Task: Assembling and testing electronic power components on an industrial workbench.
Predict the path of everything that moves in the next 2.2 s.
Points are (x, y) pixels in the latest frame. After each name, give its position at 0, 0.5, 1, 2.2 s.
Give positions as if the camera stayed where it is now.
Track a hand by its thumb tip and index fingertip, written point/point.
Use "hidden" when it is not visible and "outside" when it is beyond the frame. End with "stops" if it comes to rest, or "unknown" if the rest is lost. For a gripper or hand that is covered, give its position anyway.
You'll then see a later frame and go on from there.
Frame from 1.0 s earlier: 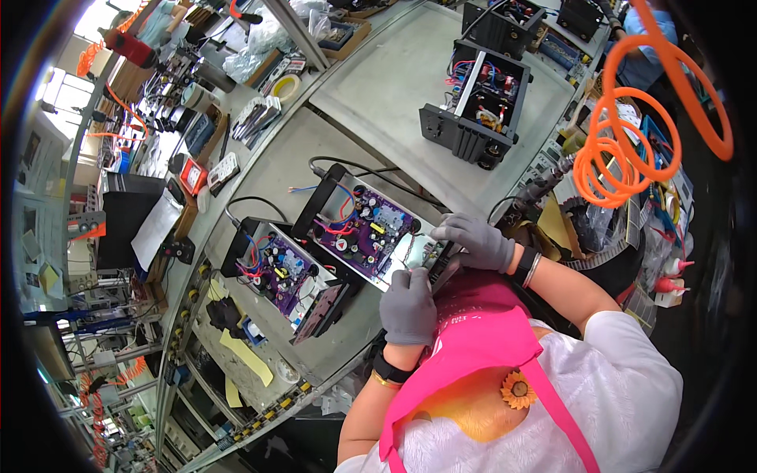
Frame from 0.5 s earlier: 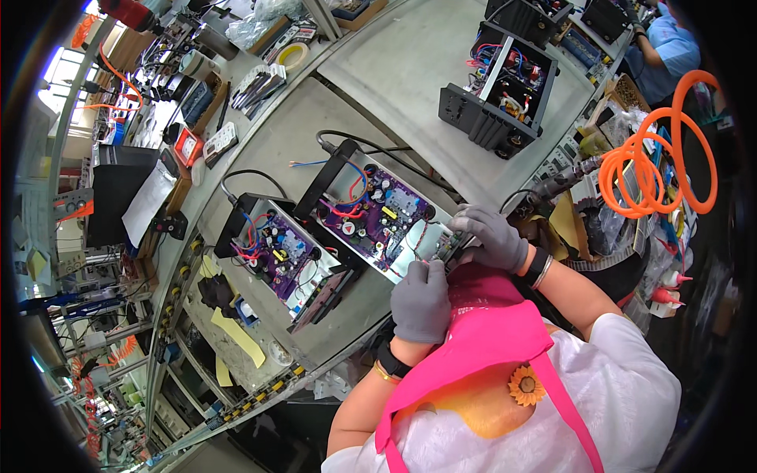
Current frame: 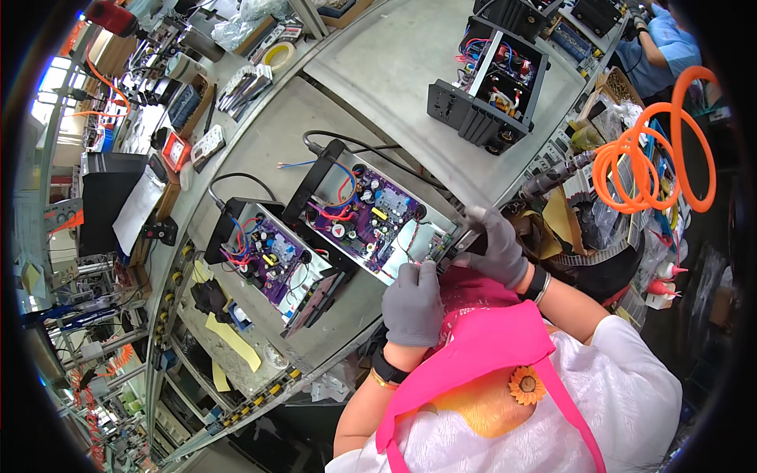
left hand: (432, 274)/(431, 266) (434, 278)/(435, 269) (358, 285)/(392, 268) (338, 300)/(339, 301)
right hand: (458, 257)/(470, 212) (451, 264)/(458, 250) (459, 285)/(467, 255) (334, 298)/(299, 296)

